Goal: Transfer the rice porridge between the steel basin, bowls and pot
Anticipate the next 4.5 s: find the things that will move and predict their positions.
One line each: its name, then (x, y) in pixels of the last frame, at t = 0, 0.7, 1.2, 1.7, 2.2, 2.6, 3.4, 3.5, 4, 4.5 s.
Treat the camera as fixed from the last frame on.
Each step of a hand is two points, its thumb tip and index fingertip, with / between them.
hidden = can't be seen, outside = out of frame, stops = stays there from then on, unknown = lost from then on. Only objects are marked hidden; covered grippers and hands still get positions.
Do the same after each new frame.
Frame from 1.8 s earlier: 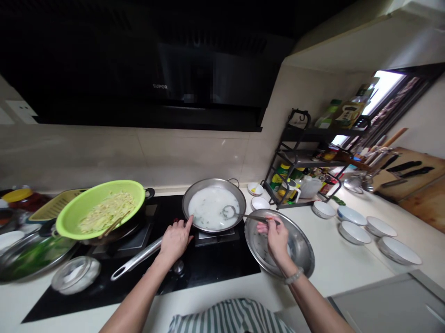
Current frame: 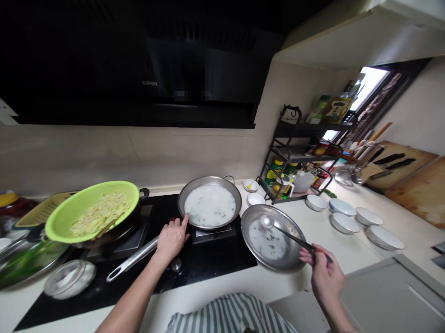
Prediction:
long-handled steel ladle: (287, 234) (240, 215) (242, 215) (243, 214) (281, 221) (284, 240) (241, 211) (241, 212) (243, 212) (244, 213)
right hand: (314, 247)/(311, 245) (257, 214)/(254, 213) (265, 213)/(264, 213) (266, 212)/(266, 212) (310, 229)/(310, 228) (298, 261)/(294, 252) (254, 214)/(251, 212) (258, 210)/(256, 210) (265, 211)/(265, 212) (270, 212)/(269, 212)

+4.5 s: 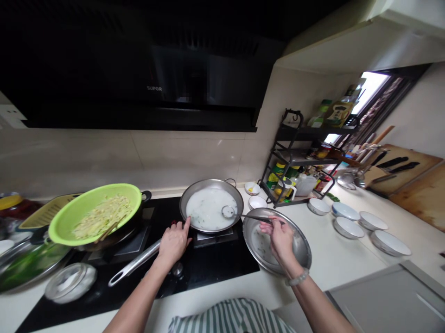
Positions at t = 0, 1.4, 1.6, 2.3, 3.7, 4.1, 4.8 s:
long-handled steel ladle: (247, 216) (261, 217) (245, 215) (244, 218) (288, 242) (254, 213) (245, 216)
right hand: (272, 216)/(272, 216) (291, 227)/(287, 224) (261, 221)/(257, 219) (267, 217)/(265, 217) (297, 266)/(295, 256) (273, 226)/(269, 221) (269, 215)/(268, 215)

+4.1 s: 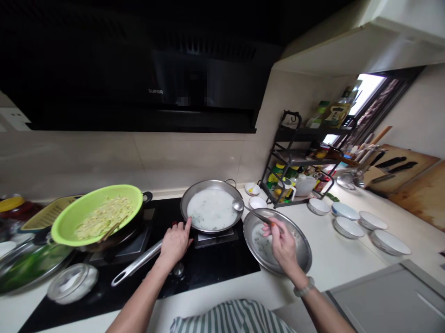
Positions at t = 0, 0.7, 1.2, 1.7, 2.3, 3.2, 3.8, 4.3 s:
long-handled steel ladle: (254, 213) (246, 216) (246, 217) (279, 220) (288, 244) (243, 216) (246, 217) (275, 222)
right hand: (273, 225)/(269, 220) (269, 214)/(268, 215) (270, 217)/(270, 216) (309, 228)/(308, 228) (297, 267)/(296, 259) (263, 214)/(262, 216) (270, 216)/(269, 216) (304, 230)/(304, 229)

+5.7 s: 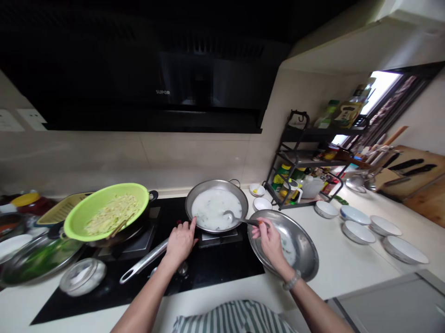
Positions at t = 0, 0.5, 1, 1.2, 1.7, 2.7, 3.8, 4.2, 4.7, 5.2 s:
long-handled steel ladle: (244, 220) (250, 221) (253, 221) (266, 221) (300, 245) (248, 217) (251, 221) (268, 222) (297, 244) (288, 228)
right hand: (261, 221)/(258, 219) (275, 220)/(274, 220) (282, 222)/(281, 222) (297, 226)/(296, 226) (319, 261)/(318, 255) (263, 223)/(260, 221) (274, 221)/(274, 220) (298, 228)/(298, 227) (311, 260)/(310, 254) (320, 243)/(317, 241)

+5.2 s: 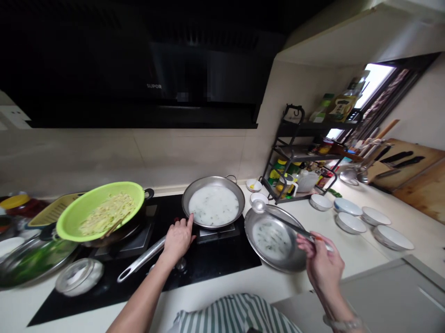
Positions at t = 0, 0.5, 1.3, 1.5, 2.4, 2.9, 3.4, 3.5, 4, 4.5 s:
long-handled steel ladle: (284, 221) (236, 216) (245, 216) (251, 215) (292, 241) (247, 213) (242, 215) (243, 215) (246, 215) (282, 222)
right hand: (314, 235)/(311, 233) (253, 216)/(250, 215) (270, 214)/(270, 214) (278, 215)/(277, 215) (307, 261)/(303, 253) (269, 217)/(266, 216) (264, 212)/(263, 213) (266, 213)/(265, 213) (270, 214)/(270, 214) (311, 230)/(310, 229)

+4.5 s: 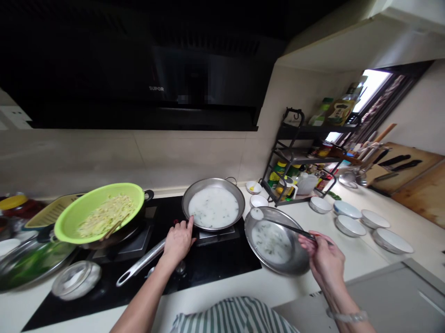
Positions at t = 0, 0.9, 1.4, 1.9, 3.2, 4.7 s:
long-handled steel ladle: (282, 225) (285, 228) (243, 216) (244, 218) (292, 237) (243, 217)
right hand: (312, 233)/(310, 232) (314, 240)/(311, 239) (257, 218)/(254, 217) (266, 216)/(266, 216) (317, 244)/(316, 243) (265, 215)/(264, 215)

